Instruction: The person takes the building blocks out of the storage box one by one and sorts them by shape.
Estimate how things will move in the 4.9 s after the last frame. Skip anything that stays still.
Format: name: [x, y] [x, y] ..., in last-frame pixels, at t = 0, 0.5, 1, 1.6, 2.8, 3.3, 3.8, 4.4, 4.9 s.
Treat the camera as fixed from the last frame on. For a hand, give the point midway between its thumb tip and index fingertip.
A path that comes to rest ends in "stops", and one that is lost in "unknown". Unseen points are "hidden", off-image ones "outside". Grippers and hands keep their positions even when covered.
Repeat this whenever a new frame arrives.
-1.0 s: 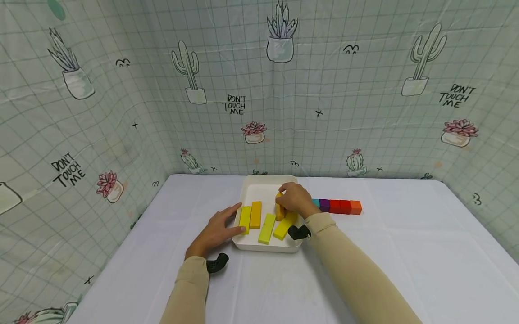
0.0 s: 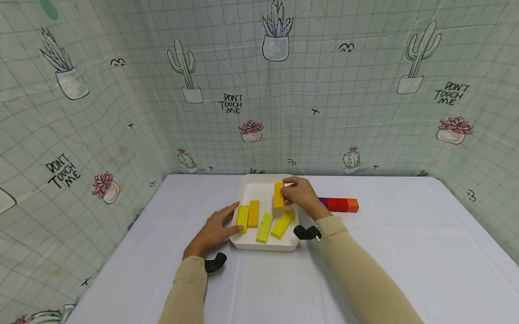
orange-yellow rectangular block: [278, 196] [284, 193] [290, 198] [299, 202] [315, 214] [316, 223] [314, 228] stops
right hand: [282, 186] [289, 184] [295, 187] [305, 191] [319, 202] [320, 210] [317, 214] [317, 218] [317, 213]

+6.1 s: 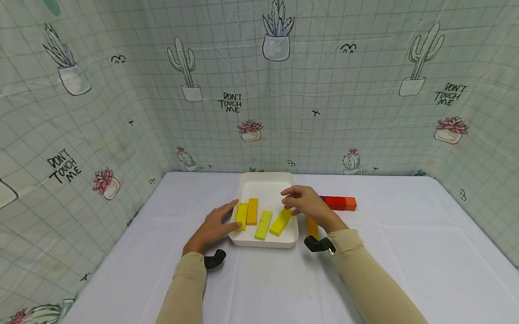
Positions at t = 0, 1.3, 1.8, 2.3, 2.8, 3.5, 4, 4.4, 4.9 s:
right hand: [283, 197] [274, 216] [274, 215] [273, 214] [282, 210] [284, 213] [285, 213] [278, 212] [273, 206]

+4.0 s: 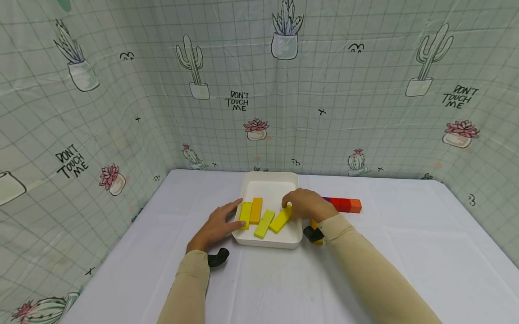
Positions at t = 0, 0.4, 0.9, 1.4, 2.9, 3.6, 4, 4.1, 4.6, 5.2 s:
bright yellow rectangular block: [281, 220] [278, 219] [275, 218] [277, 216] [287, 205] [297, 205] [308, 205] [311, 205] [318, 206] [328, 212]
right hand: [289, 213] [283, 211] [277, 205] [278, 201] [290, 190] [299, 194] [311, 193] [313, 192] [320, 193] [330, 199]

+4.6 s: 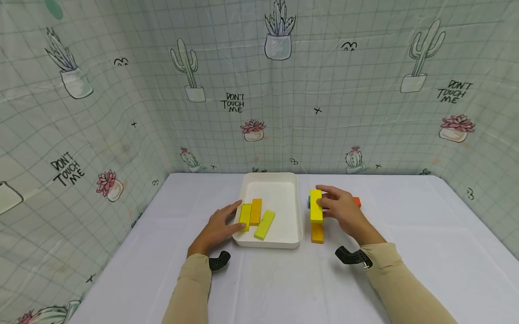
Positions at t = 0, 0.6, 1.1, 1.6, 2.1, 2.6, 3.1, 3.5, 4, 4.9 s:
bright yellow rectangular block: [316, 205] [324, 211] [328, 219] [329, 223] [328, 225] [326, 225] [326, 226] [324, 225] [321, 227] [327, 222]
right hand: [318, 192] [328, 198] [330, 207] [328, 211] [328, 214] [328, 215] [328, 215] [328, 216] [329, 215] [314, 198]

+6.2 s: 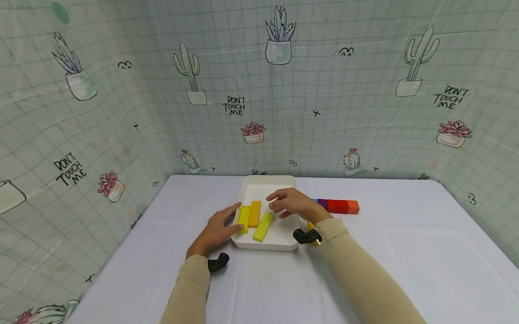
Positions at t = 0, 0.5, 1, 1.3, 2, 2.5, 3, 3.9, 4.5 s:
pale lemon-yellow rectangular block: [263, 227] [263, 227] [261, 230] [261, 230] [260, 229] [258, 229] [258, 228] [272, 211] [282, 204]
right hand: [270, 202] [268, 207] [265, 211] [264, 212] [263, 214] [259, 220] [259, 217] [274, 198] [285, 192]

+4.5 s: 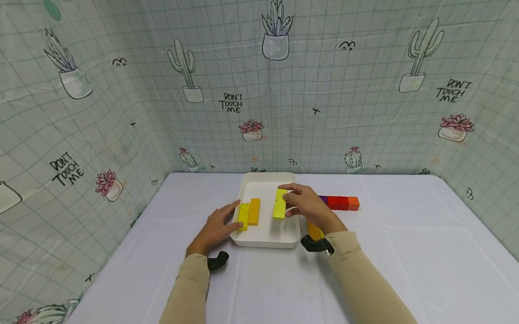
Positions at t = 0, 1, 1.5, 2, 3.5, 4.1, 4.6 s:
pale lemon-yellow rectangular block: [280, 203] [291, 204] [299, 205] [308, 205] [329, 211] [336, 217] [337, 227]
right hand: [283, 191] [294, 192] [301, 192] [310, 192] [331, 197] [337, 205] [336, 212]

